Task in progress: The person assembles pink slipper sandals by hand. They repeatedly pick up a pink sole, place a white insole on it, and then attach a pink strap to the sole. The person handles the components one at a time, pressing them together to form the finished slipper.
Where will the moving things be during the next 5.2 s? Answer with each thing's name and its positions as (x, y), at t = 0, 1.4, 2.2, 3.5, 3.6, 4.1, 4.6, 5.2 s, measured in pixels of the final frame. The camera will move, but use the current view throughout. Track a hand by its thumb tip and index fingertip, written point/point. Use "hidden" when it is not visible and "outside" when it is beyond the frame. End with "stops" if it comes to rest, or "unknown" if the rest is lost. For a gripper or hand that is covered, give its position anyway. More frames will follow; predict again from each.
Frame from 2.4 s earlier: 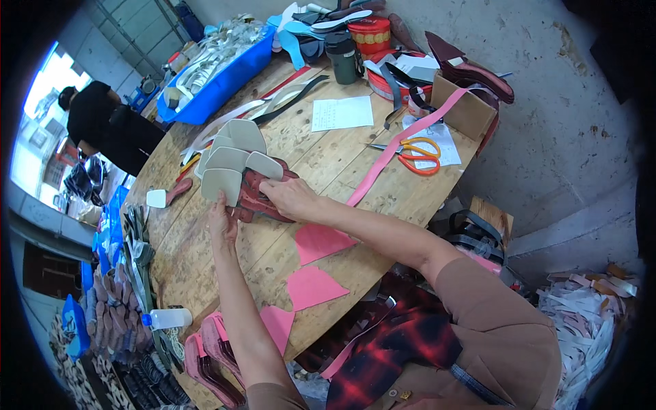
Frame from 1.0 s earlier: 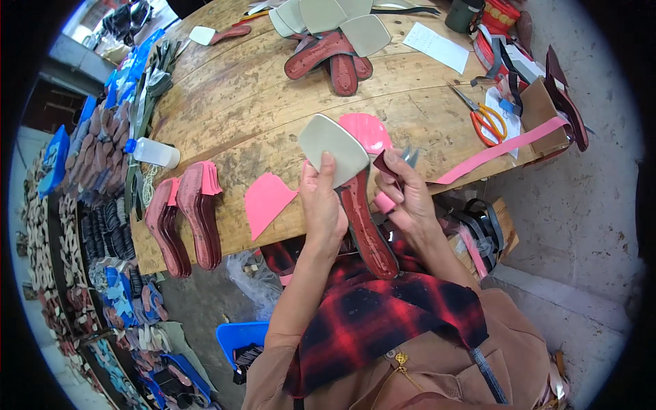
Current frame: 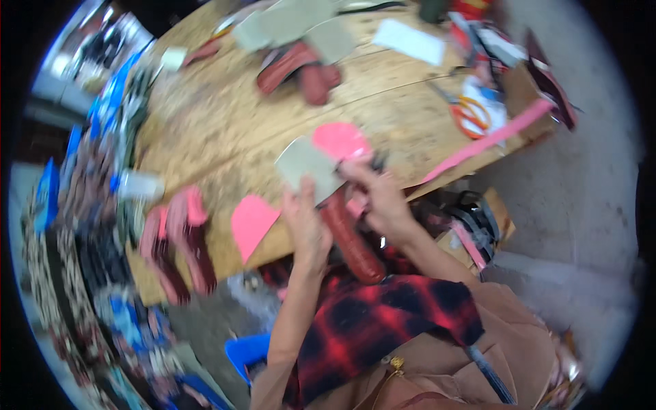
red sole with white toe pad: (331, 203) (342, 182) (350, 211) (370, 213) (350, 201) (366, 229) (385, 235) (369, 254)
long pink and maroon strap: (466, 154) (461, 151) (483, 139) (470, 139) (463, 141) (442, 143) (471, 146) (467, 138)
small black snips: (376, 164) hidden hidden (410, 208) (382, 183) (379, 168) hidden hidden
left hand: (301, 178)/(303, 168) (321, 172)/(314, 156) (332, 241)/(327, 168) (359, 270)/(355, 219) (349, 263)/(340, 220) (374, 274)/(367, 220) (386, 265)/(382, 210) (337, 269)/(344, 260)
right hand: (346, 166)/(350, 169) (355, 138)/(348, 141) (352, 148)/(349, 145) (439, 170)/(398, 181) (393, 142)/(359, 158) (358, 156)/(345, 176) (426, 156)/(412, 171) (423, 157)/(407, 188)

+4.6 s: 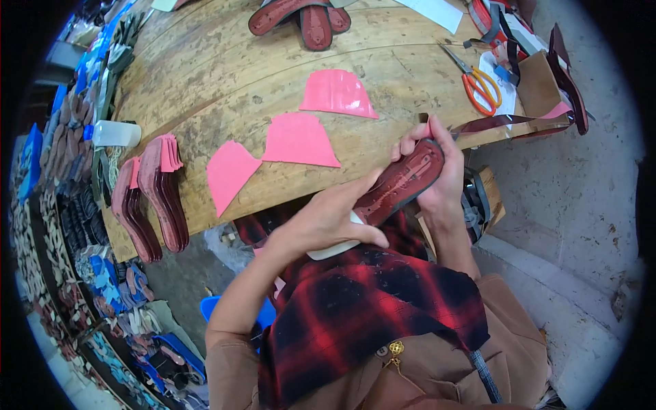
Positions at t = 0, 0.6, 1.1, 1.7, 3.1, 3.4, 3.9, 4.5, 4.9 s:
red sole with white toe pad: (381, 200) (363, 219) (308, 171) (327, 126) (441, 116) (359, 124) (58, 209) (391, 148) (383, 185)
long pink and maroon strap: (482, 124) (467, 116) (433, 46) (501, 183) (434, 121) (395, 142) (275, 100) (419, 29) (405, 58)
small black snips: hidden hidden (384, 78) (441, 184) (415, 158) (402, 183) (421, 158) (437, 136) (433, 147)
left hand: (377, 233)/(380, 171) (323, 231)/(330, 221) (339, 211)/(319, 132) (355, 129)/(332, 76) (376, 150)/(362, 125) (344, 170)/(356, 156) (57, 255)/(75, 186) (381, 194)/(371, 152) (358, 238)/(361, 179)
right hand: (440, 121)/(422, 134) (441, 120)/(420, 150) (357, 54)/(331, 70) (400, 160)/(388, 156) (419, 131)/(400, 92) (423, 174)/(411, 152) (484, 82)/(481, 91) (420, 123)/(408, 128) (401, 132)/(393, 140)

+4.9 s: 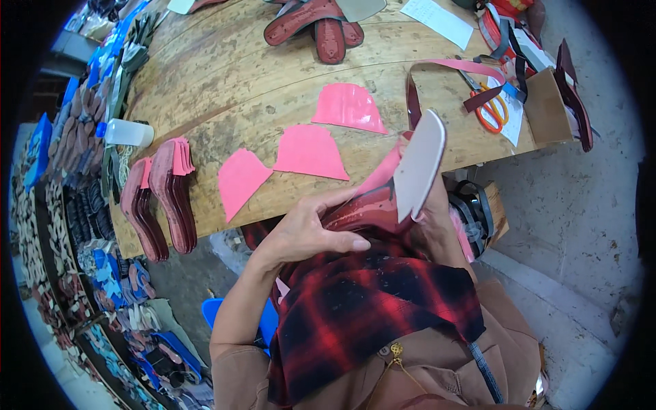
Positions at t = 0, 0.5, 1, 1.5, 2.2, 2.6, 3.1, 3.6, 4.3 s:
red sole with white toe pad: (390, 200) (386, 184) (419, 239) (409, 205) (372, 227) (372, 229) (363, 201) (347, 217) (248, 161)
long pink and maroon strap: (415, 77) (414, 70) (423, 78) (443, 74) (429, 107) (427, 111) (431, 85) stops
small black snips: (439, 164) (430, 183) (459, 150) hidden hidden hidden (426, 149) (373, 155) (287, 170)
left hand: (364, 249)/(369, 193) (398, 216)/(389, 168) (391, 266)/(404, 209) (400, 240)/(407, 174) (351, 248)/(368, 192) (349, 252)/(369, 196) (353, 232)/(356, 172) (332, 211)/(341, 209) (208, 161)/(220, 151)
right hand: (409, 149)/(401, 156) (410, 175)/(396, 155) (432, 138)/(429, 143) (426, 132)/(422, 136) (393, 186)/(374, 181) (387, 188)/(373, 186) (421, 127)/(409, 114) (364, 177)/(354, 165) (265, 176)/(273, 187)

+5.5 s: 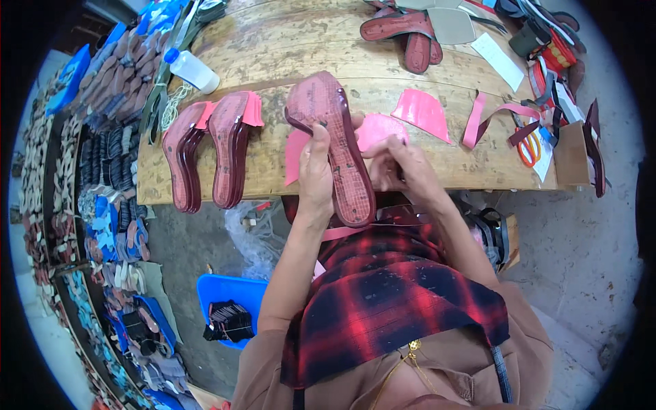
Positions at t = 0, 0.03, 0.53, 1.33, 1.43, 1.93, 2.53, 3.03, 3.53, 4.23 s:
red sole with white toe pad: (333, 143) (339, 144) (314, 127) (398, 217) (398, 213) (393, 192) (367, 185) (356, 183) (384, 183) (378, 187)
small black snips: (401, 164) (398, 160) (398, 148) (397, 134) (386, 147) (395, 141) (422, 208) (434, 163) (431, 167) (427, 176)
pink bell-shaped cover piece: (381, 131) (381, 131) (381, 131) (379, 142) (377, 139) (377, 139) (388, 153) (400, 166) (397, 150) (393, 164)
left hand: (314, 126)/(351, 119) (322, 128)/(357, 120) (297, 126)/(330, 114) (390, 236)/(386, 221) (391, 234)/(388, 218) (385, 207)/(387, 185) (381, 182)/(380, 169) (344, 185)/(347, 173) (379, 195)/(383, 185) (379, 193)/(376, 176)
right hand: (387, 144)/(373, 161) (384, 139)/(369, 154) (381, 184)/(379, 188) (386, 146)/(390, 135) (381, 154)/(387, 137) (386, 146)/(388, 140) (412, 178)/(416, 175) (421, 144)/(410, 152) (420, 151)/(409, 161) (414, 161)/(403, 171)

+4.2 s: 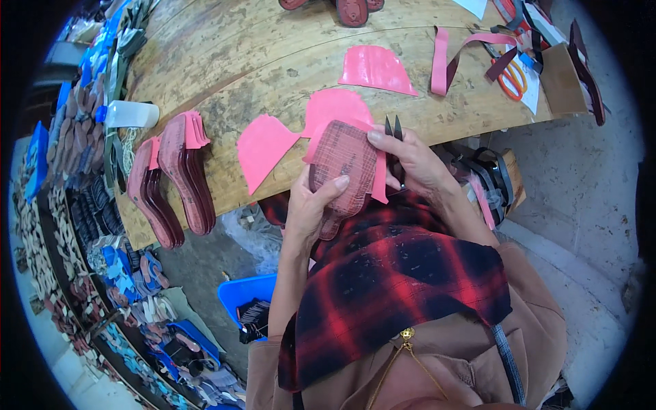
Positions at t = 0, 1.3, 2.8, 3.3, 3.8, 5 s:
red sole with white toe pad: (340, 174) (146, 187) (147, 195) stops
red sole with white toe pad: outside outside outside (357, 137) (364, 143) (403, 121)
long pink and maroon strap: (462, 46) (462, 46) (474, 38) (473, 81) (474, 82) (468, 84)
small black snips: (394, 146) (428, 110) (474, 89) (414, 90) (418, 103) (452, 118)
pink bell-shaped cover piece: (351, 143) (152, 158) stops
left hand: (344, 179)/(338, 157) (147, 203)/(138, 196) outside (358, 106)/(361, 107) (364, 115)/(362, 110) (411, 182)/(403, 158)
right hand: (374, 132)/(365, 147) (418, 95)/(401, 101) (449, 80)/(444, 72) (388, 83)/(384, 84) (391, 96)/(385, 100) (422, 126)/(410, 137)

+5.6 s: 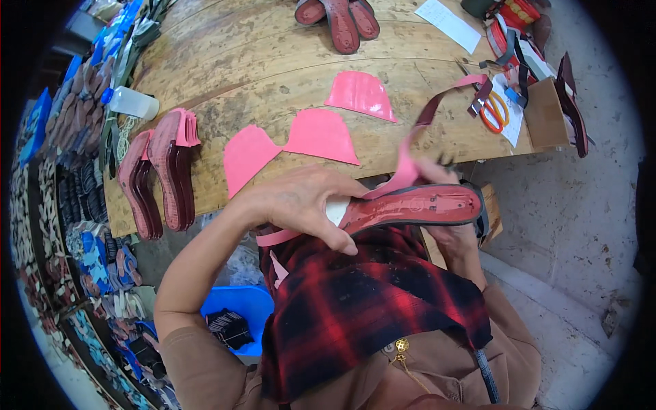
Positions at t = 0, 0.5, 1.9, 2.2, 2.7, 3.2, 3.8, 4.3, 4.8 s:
red sole with white toe pad: (384, 209) (375, 168) (362, 167) (359, 176) (339, 125) (359, 149) (384, 147) (437, 158) (440, 154)
long pink and maroon strap: (424, 118) (426, 104) (430, 97) (429, 79) (455, 125) (446, 104) (431, 111) (430, 99) (439, 102)
small black snips: (444, 166) (400, 177) (442, 128) (441, 108) (455, 183) (437, 133) hidden hidden hidden
left hand: (345, 251)/(361, 192) (379, 209)/(378, 171) (391, 204)/(378, 135) (387, 222)/(374, 146) (374, 137)/(352, 79) (360, 67)/(355, 50) (356, 88)/(364, 86) (409, 186)/(427, 127) (419, 183)/(438, 128)
right hand: (428, 169)/(418, 163) (426, 136)/(375, 128) (431, 107)/(402, 94) (424, 82)/(399, 91) (419, 158)/(400, 153) (410, 108)/(391, 95) (357, 189)/(425, 118) (467, 123)/(454, 114) (456, 105)/(451, 106)

